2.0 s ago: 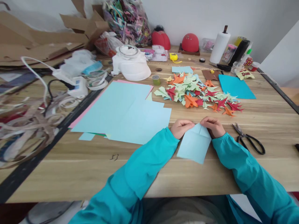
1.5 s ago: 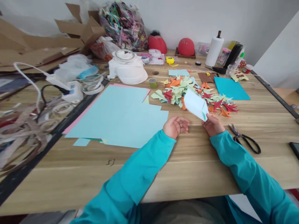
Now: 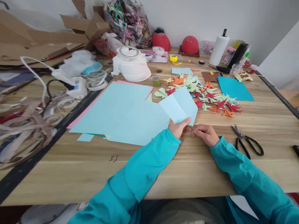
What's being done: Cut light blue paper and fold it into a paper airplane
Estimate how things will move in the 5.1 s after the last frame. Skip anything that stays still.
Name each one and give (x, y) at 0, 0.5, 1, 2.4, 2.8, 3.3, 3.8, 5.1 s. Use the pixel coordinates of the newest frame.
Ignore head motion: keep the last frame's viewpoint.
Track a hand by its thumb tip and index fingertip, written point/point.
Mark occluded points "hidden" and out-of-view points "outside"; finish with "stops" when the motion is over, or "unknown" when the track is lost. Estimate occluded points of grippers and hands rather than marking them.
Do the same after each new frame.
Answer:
small folded light blue paper: (180, 107) (188, 108) (191, 106) (188, 139) (197, 149) (198, 153) (204, 156) (193, 145)
left hand: (193, 118)/(188, 115) (198, 123)/(195, 124) (194, 119)/(192, 124) (193, 118)/(195, 125) (199, 131)/(196, 130) (196, 129)/(196, 129) (197, 133)/(196, 135) (185, 121)/(184, 123)
right hand: (193, 131)/(193, 136) (195, 126)/(197, 132) (196, 125)/(198, 132) (205, 121)/(206, 126) (198, 126)/(199, 128) (196, 131)/(197, 132) (196, 135)/(199, 136) (204, 129)/(206, 131)

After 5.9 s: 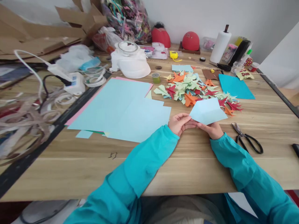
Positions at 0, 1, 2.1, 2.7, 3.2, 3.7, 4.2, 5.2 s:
small folded light blue paper: (207, 111) (200, 105) (204, 122) (191, 139) (197, 138) (197, 135) (196, 132) (195, 138)
left hand: (193, 117)/(190, 118) (194, 122)/(189, 124) (186, 116)/(185, 116) (190, 121)/(189, 119) (192, 127)/(193, 127) (192, 126)/(195, 124) (192, 124)/(192, 121) (192, 126)/(195, 123)
right hand: (197, 124)/(197, 124) (204, 119)/(208, 122) unknown

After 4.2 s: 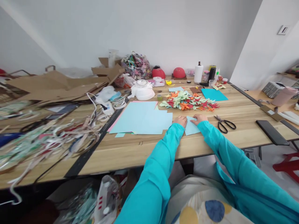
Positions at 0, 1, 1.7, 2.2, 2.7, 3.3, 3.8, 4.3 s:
right hand: (191, 120)/(193, 118) (192, 121)/(192, 120) (190, 128)/(188, 119) stops

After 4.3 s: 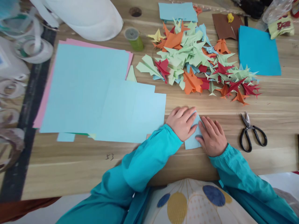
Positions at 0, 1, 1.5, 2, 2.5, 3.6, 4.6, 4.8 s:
left hand: (196, 124)/(197, 114) (198, 125)/(198, 115) (198, 126)/(198, 115) (198, 123)/(198, 115) (198, 123)/(198, 114) (199, 122)/(199, 113) (199, 123)/(197, 108) (199, 123)/(198, 110)
right hand: (196, 136)/(198, 123) (196, 137)/(197, 122) (195, 137)/(197, 123) (195, 137)/(197, 123) (201, 144)/(204, 130) (195, 137)/(200, 122) (194, 139)/(198, 123) (193, 139)/(198, 123)

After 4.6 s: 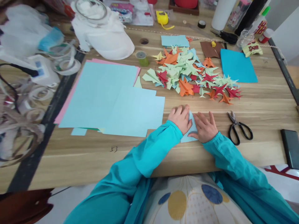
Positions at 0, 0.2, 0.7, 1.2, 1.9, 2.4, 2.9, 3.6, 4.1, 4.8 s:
small folded light blue paper: (192, 129) (192, 129) (193, 129) (192, 127) (194, 129) (194, 127) (194, 129) (201, 118) (200, 111) (200, 111)
left hand: (191, 120)/(190, 108) (192, 119)/(191, 110) (194, 122)/(192, 111) (192, 122)/(191, 115) (191, 121)/(190, 114) (191, 121)/(190, 114) (192, 121)/(191, 114) (188, 125)/(189, 120) (189, 123)/(191, 121) (191, 123)/(190, 125)
right hand: (188, 134)/(191, 121) (187, 133)/(191, 121) (186, 136)/(191, 123) (189, 133)/(192, 117) (186, 124)/(188, 108) (194, 136)/(195, 120) (204, 148)/(204, 134) (201, 119)/(204, 109) (195, 129)/(195, 122) (196, 127)/(195, 122)

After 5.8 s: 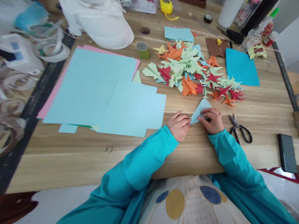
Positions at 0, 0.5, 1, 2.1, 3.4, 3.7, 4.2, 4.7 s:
left hand: (191, 127)/(192, 126) (191, 128)/(194, 124) (191, 129)/(193, 125) (188, 131)/(191, 127) (185, 128)/(190, 126) (186, 129)/(190, 128) (185, 128)/(189, 127) (191, 132)/(193, 124)

